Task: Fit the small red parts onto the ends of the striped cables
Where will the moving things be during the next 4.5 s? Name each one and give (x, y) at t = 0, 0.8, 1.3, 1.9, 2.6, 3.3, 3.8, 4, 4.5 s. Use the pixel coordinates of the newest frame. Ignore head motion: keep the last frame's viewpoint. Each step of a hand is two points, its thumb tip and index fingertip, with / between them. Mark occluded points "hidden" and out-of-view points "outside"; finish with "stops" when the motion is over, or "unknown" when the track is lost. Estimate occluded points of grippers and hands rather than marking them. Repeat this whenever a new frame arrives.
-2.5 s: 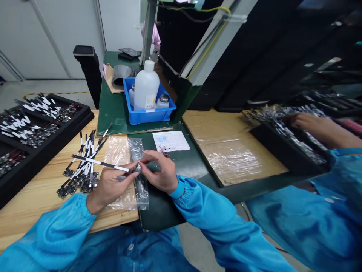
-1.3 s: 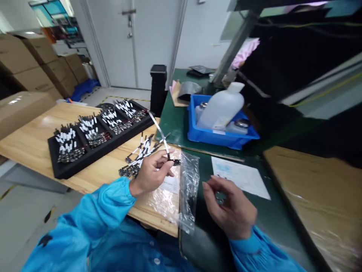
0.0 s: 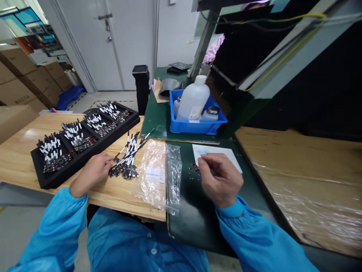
black-and-white striped cable: (126, 147) (125, 150) (135, 146) (149, 140) (154, 141) (153, 150) (163, 154) (163, 152) (163, 150)
small red part: hidden hidden hidden (214, 173) (181, 162) (166, 160) (169, 172) (169, 172) (173, 169)
left hand: (116, 162)/(117, 164) (123, 162)/(115, 157) unknown
right hand: (200, 161)/(201, 158) (207, 166)/(204, 166) (216, 165)/(212, 165) (216, 178)/(216, 173) (185, 168)/(180, 162) (172, 180)/(164, 159) (172, 173)/(169, 170) (171, 174)/(169, 173) (175, 170)/(174, 172)

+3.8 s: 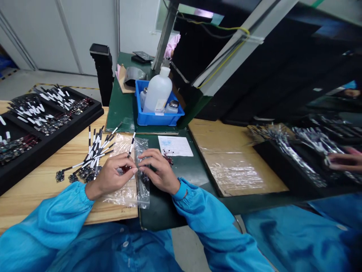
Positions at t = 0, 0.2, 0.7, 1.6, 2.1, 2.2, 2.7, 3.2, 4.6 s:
black-and-white striped cable: (131, 149) (131, 147) (131, 145) (131, 149) (127, 149) (128, 149) (128, 148) (126, 148) (123, 160)
left hand: (136, 168)/(135, 171) (136, 168)/(136, 171) (136, 164)/(135, 155) (139, 169)/(137, 161) (137, 169)/(137, 162) (137, 169)/(138, 163) (137, 170)/(139, 163) (137, 164)/(138, 159) (138, 173)/(146, 159)
right hand: (141, 168)/(138, 166) (140, 169)/(138, 168) (143, 164)/(143, 166) (142, 165)/(141, 167) (142, 165)/(141, 167) (142, 165)/(141, 167) (143, 166)/(141, 167) (146, 162)/(147, 154) (147, 165)/(146, 155)

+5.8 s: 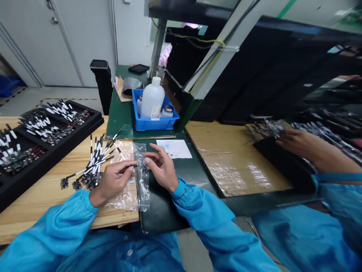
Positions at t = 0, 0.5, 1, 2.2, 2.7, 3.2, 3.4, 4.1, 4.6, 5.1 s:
black-and-white striped cable: (123, 158) (97, 160) outside hidden hidden hidden hidden hidden hidden hidden
black-and-white striped cable: (84, 170) (84, 170) (84, 170) (86, 170) (84, 171) (83, 125) (111, 129) (121, 144) (123, 146) (128, 149)
small red part: hidden hidden hidden hidden hidden hidden (175, 160) (159, 155) (145, 159) (138, 169)
left hand: (133, 168)/(137, 163) (107, 173)/(115, 165) outside (71, 183)/(66, 180) (74, 183)/(68, 180) (95, 152)/(91, 147) (119, 149)/(115, 145) (127, 160)/(127, 159) (129, 160)/(127, 159) (131, 167)/(136, 167)
right hand: (146, 159)/(150, 146) (148, 160)/(149, 152) (147, 161)/(146, 158) (173, 148)/(170, 148) (169, 158)/(165, 159) (174, 170)/(175, 164) (176, 166)/(173, 161) (163, 156)/(161, 153) (149, 161)/(146, 159) (139, 171)/(139, 157)

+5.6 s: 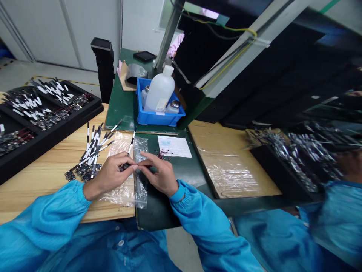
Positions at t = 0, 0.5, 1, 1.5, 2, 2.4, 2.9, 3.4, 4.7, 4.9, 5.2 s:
left hand: (136, 165)/(137, 168) (134, 165)/(133, 169) (134, 161)/(136, 153) (137, 163)/(135, 154) (137, 164)/(136, 155) (138, 165)/(136, 156) (137, 165)/(134, 147) (133, 166)/(135, 148) (135, 167)/(131, 144) (134, 163)/(132, 161) (136, 166)/(138, 165)
right hand: (140, 166)/(138, 152) (138, 168)/(136, 166) (142, 163)/(141, 166) (140, 165)/(139, 168) (140, 165)/(139, 168) (140, 165)/(139, 168) (140, 165)/(139, 168) (140, 166)/(139, 168) (139, 166)/(140, 170) (140, 165)/(141, 168) (141, 165)/(140, 167)

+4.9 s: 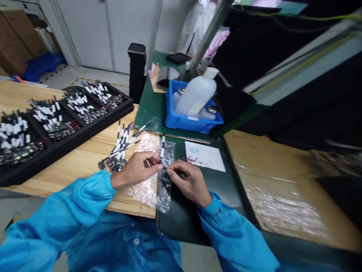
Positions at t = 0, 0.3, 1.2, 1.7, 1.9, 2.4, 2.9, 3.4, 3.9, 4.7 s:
black-and-white striped cable: (162, 150) (167, 153) (155, 147) (147, 155) (149, 158) (149, 155) (158, 136) outside (4, 138) hidden
left hand: (162, 166)/(160, 163) (164, 169)/(165, 169) (165, 172)/(164, 170) (165, 177)/(167, 172) (164, 177)/(167, 172) (165, 173)/(164, 173) (161, 159)/(160, 149) (32, 130)/(17, 118) (19, 146)/(9, 142) (108, 167)/(106, 161)
right hand: (168, 170)/(169, 173) (170, 170)/(168, 171) (175, 169)/(180, 160) (177, 169)/(185, 158) (176, 169)/(186, 159) (176, 168)/(183, 162) (184, 166)/(192, 157) (184, 166)/(192, 156) (182, 165)/(185, 159) (216, 152)/(217, 148)

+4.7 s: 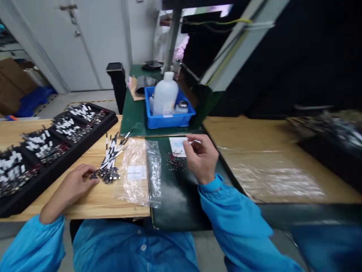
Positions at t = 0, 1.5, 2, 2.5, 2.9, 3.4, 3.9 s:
black-and-white striped cable: (109, 161) (140, 146) (144, 148) (144, 150) (146, 151) (143, 147) (143, 148)
small red part: hidden (173, 154) (154, 164) (151, 167) (150, 168) (154, 164) (153, 165)
left hand: (100, 178)/(98, 173) (144, 159)/(144, 158) (146, 159)/(143, 153) (150, 169)/(152, 169) (150, 167)/(151, 170) (150, 163)/(147, 161) (150, 164)/(147, 161)
right hand: (186, 142)/(187, 138) (174, 152)/(174, 155) (155, 165)/(155, 167) (153, 168)/(153, 172) (153, 169)/(151, 170) (155, 165)/(155, 168) (155, 166)/(155, 169)

